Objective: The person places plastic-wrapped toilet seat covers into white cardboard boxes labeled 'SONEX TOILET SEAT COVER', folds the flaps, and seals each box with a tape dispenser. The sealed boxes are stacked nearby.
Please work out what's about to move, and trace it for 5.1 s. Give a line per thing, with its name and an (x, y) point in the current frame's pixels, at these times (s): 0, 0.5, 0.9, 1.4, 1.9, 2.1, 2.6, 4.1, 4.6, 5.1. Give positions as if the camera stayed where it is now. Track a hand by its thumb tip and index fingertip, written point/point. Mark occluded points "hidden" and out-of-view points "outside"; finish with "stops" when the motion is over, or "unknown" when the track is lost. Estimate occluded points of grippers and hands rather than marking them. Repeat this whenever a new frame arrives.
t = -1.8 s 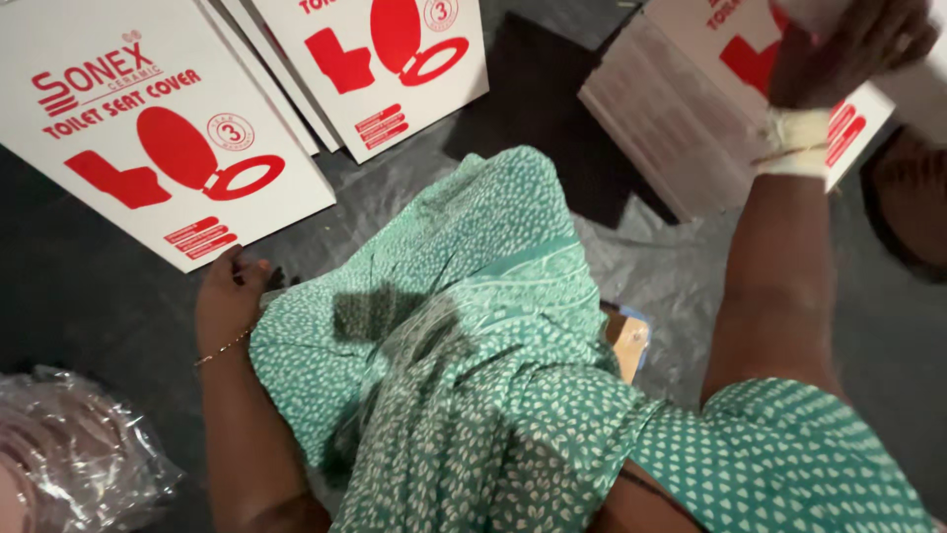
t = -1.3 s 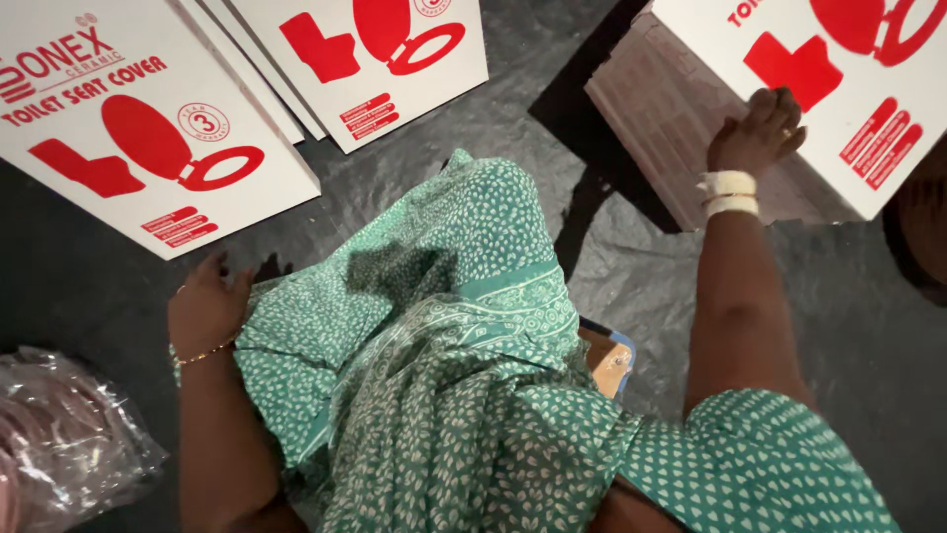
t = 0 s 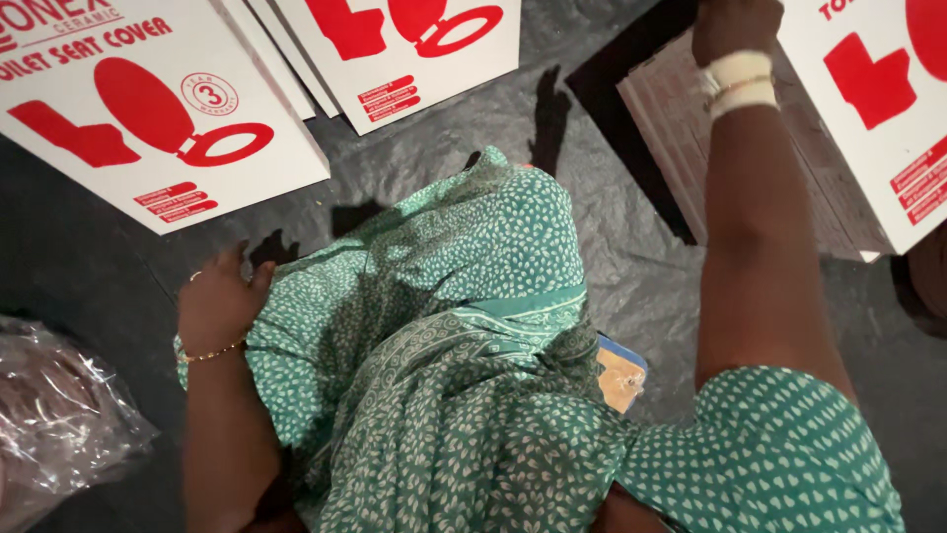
white Sonex cardboard box: (407, 47) (407, 47) (407, 47) (407, 47) (440, 3) (475, 43) (372, 225) (362, 229) (340, 227) (364, 237)
left hand: (273, 268)/(243, 246) (276, 271)/(247, 248) (274, 273)/(247, 251) (340, 277)/(329, 255) (391, 304)/(382, 276) (388, 297)/(371, 266) (273, 273)/(229, 253) (257, 283)/(229, 269) (249, 256)/(207, 254) (327, 297)/(302, 236)
right hand: (710, 14)/(717, 7) (713, 27)/(726, 12) (682, 53)/(704, 32) (611, 25)/outside outside (426, 20)/outside (320, 290)/(302, 280) (485, 185)/(488, 159) (434, 216)/(406, 148) (406, 248)/(390, 241)

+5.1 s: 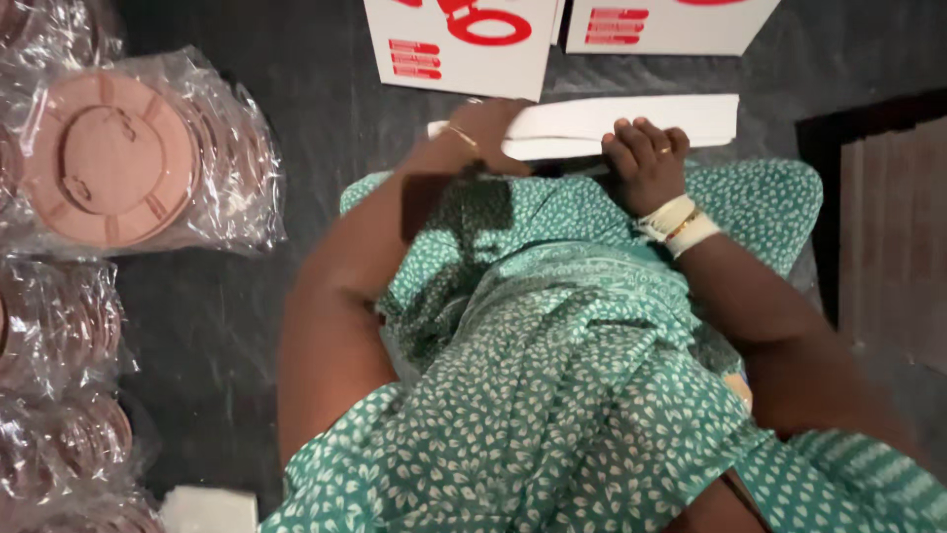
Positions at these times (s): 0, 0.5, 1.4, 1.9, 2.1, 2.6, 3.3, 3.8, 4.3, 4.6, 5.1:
white Sonex cardboard box: (589, 127) (600, 136) (586, 155) (595, 156) (591, 141) (585, 124) (578, 130) (587, 150) (589, 149) (571, 139) (571, 143)
left hand: (520, 168)/(526, 107) (564, 181)/(560, 109) (544, 148)/(540, 140) (565, 188)/(551, 131) (562, 165)/(551, 113) (549, 156)/(550, 101) (555, 113)/(514, 121) (568, 114)/(534, 119) (573, 97)/(541, 114) (560, 96)/(538, 105) (550, 119)/(533, 108)
right hand: (608, 161)/(610, 142) (634, 146)/(622, 97) (594, 150)/(613, 132) (595, 184)/(605, 124) (598, 157)/(606, 108) (578, 159)/(591, 98) (565, 169)/(562, 124) (565, 163)/(568, 139) (506, 163)/(492, 144) (576, 157)/(551, 129) (581, 161)/(571, 129)

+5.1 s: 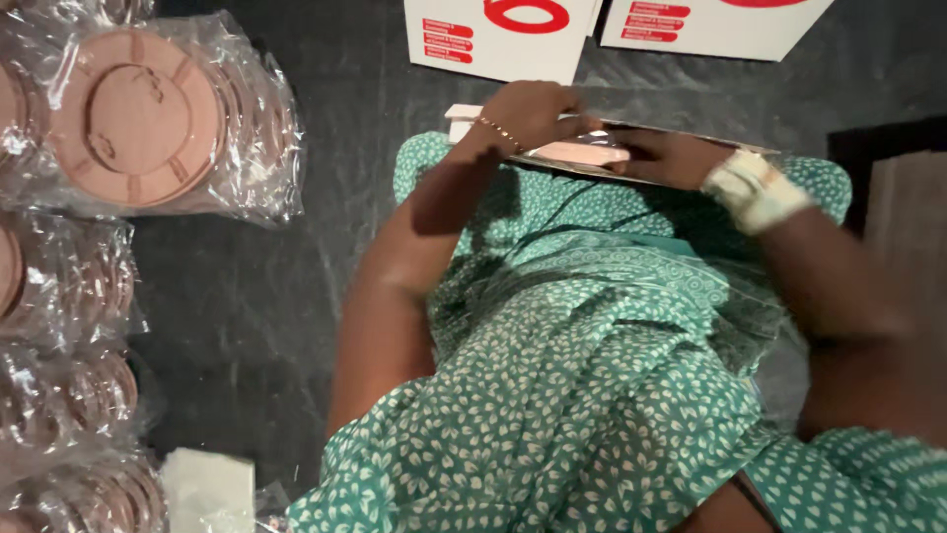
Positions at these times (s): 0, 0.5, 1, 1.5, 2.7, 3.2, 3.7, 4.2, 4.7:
white Sonex cardboard box: (610, 148) (631, 149) (629, 144) (616, 141) (629, 150) (595, 137) (626, 112) (644, 116) (644, 111)
red tape dispenser: hidden hidden hidden hidden hidden hidden (755, 200) (761, 180) (760, 194)
plastic-wrapped pink toilet seat cover: (580, 150) (613, 150) (618, 145) hidden hidden hidden hidden hidden hidden
left hand: (593, 123)/(575, 111) (514, 136)/(510, 70) (495, 125)/(481, 96) (502, 128)/(482, 105) (602, 168)/(632, 118) (620, 161)/(636, 95) (603, 139)/(619, 66) (606, 150)/(626, 82) (602, 141)/(619, 73)
right hand: (621, 167)/(612, 134) (722, 205)/(786, 131) (755, 184)/(778, 165) (726, 153)/(794, 82) (656, 163)/(679, 124) (716, 137)/(743, 105) (746, 228)/(763, 240) (731, 222)/(728, 230) (744, 249)/(748, 254)

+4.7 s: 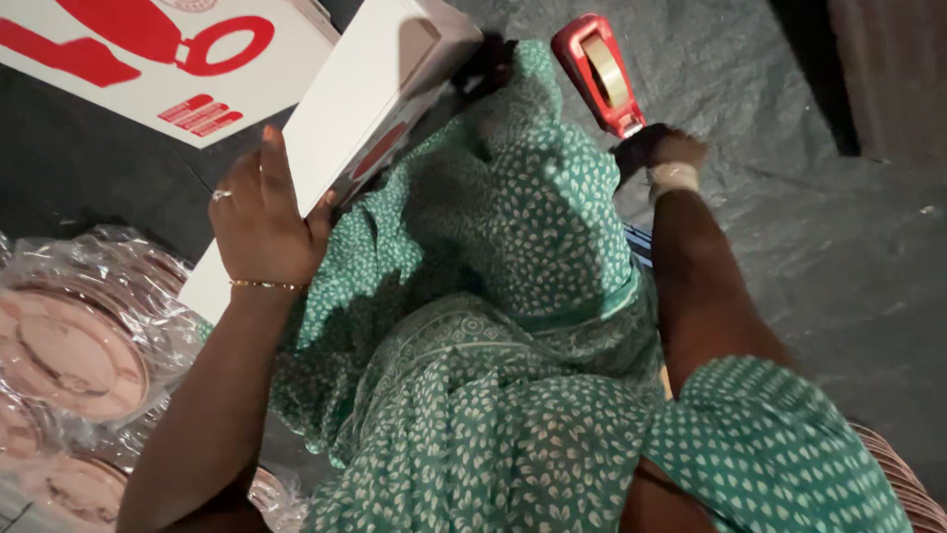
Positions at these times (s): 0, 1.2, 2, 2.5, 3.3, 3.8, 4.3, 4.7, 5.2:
white Sonex cardboard box: (343, 136) (328, 128) (368, 126) (377, 132) (357, 144) (436, 107) (433, 98) (433, 91) (337, 150)
red tape dispenser: (598, 74) (598, 74) (598, 74) (613, 79) (648, 110) stops
left hand: (329, 193)/(266, 133) (385, 119)/(308, 51) (296, 247)/(227, 193) (304, 261)/(234, 218) (318, 250)/(271, 230) (366, 215)/(316, 188) (367, 216)/(311, 181) (389, 241)/(330, 179) (263, 267)/(209, 221)
right hand: (626, 114)/(635, 116) (407, 115)/(408, 119) (628, 104)/(663, 81) (630, 118)/(629, 121) (693, 62)/(696, 72) (355, 213)/(367, 230) (368, 202)/(380, 219) (389, 194)/(398, 209) (410, 229)/(410, 214)

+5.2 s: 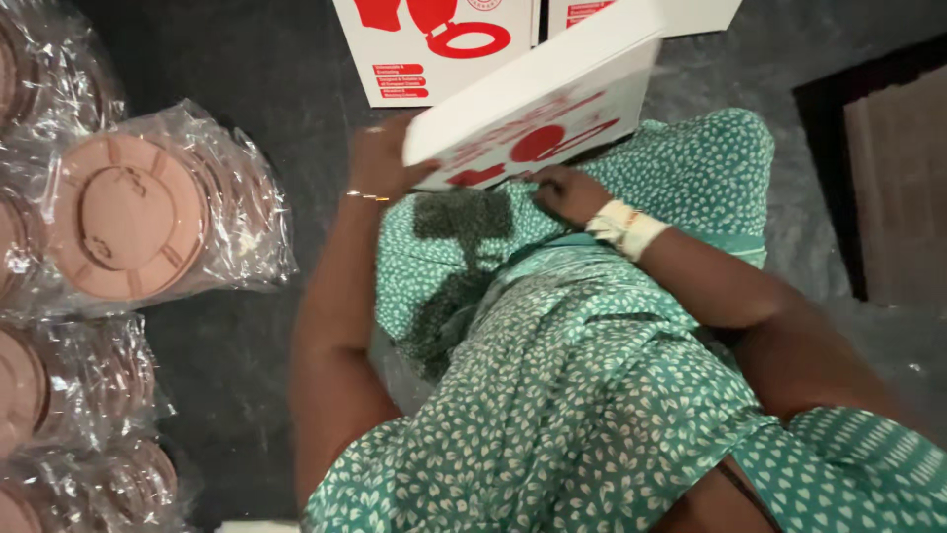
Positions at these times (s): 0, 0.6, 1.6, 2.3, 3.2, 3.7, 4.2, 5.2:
white Sonex cardboard box: (536, 107) (475, 159) outside outside outside outside hidden hidden
white Sonex cardboard box: (436, 44) (436, 44) (436, 44) (436, 44) (436, 44) (436, 44) (436, 44) (491, 83)
left hand: (439, 171)/(422, 121) (358, 216)/(335, 180) (522, 154)/(511, 133) (533, 166)/(522, 144) (529, 185)/(521, 170) (523, 191)/(516, 170) (679, 327)/(703, 296) (519, 165)/(494, 142)
right hand: (546, 197)/(547, 189) (546, 170)/(549, 108) outside outside outside outside outside (621, 79)/(637, 51)

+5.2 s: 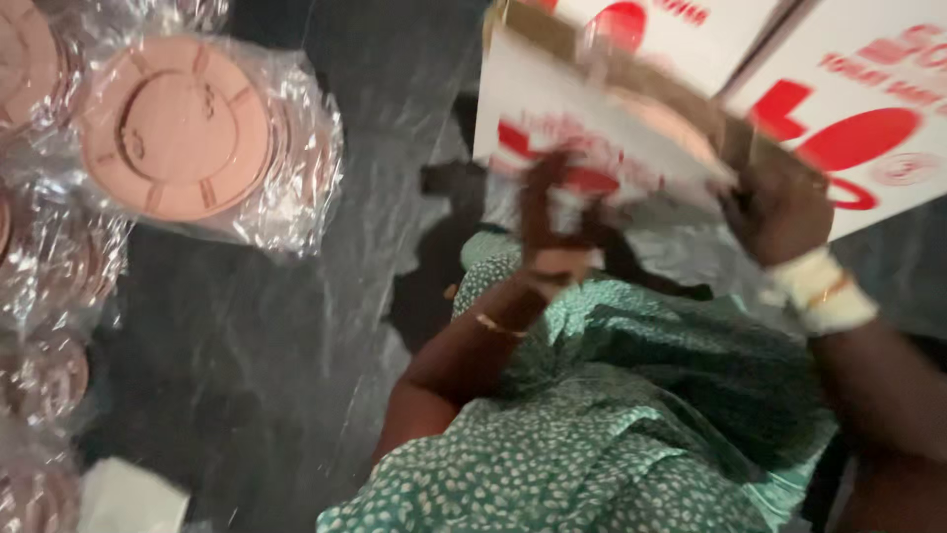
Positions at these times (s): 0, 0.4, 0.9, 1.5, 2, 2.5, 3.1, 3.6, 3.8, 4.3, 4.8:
white Sonex cardboard box: (636, 133) (665, 212) (679, 221) (671, 224) (684, 221) (663, 214) (677, 222) (674, 216) (680, 214) (657, 227) (658, 225)
plastic-wrapped pink toilet seat cover: (658, 121) (668, 217) (652, 211) (639, 212) (655, 217) (675, 213) hidden hidden hidden hidden hidden
left hand: (620, 212)/(617, 181) (568, 169)/(537, 130) (572, 172)/(535, 124) (564, 179)/(546, 141) (575, 182)/(568, 153) (561, 172)/(554, 148) (574, 177)/(544, 161) (577, 176)/(562, 148) (577, 167)/(563, 141) (630, 205)/(617, 192) (612, 213)/(632, 182)
right hand: (714, 193)/(739, 178) (756, 241)/(786, 229) (661, 262)/(677, 241) (667, 231)/(668, 227) (705, 240)/(705, 227) (810, 270)/(850, 271) (780, 266)/(817, 268) (716, 240)/(772, 172) (693, 242)/(717, 189) (688, 248)/(695, 216) (675, 267)/(717, 219)

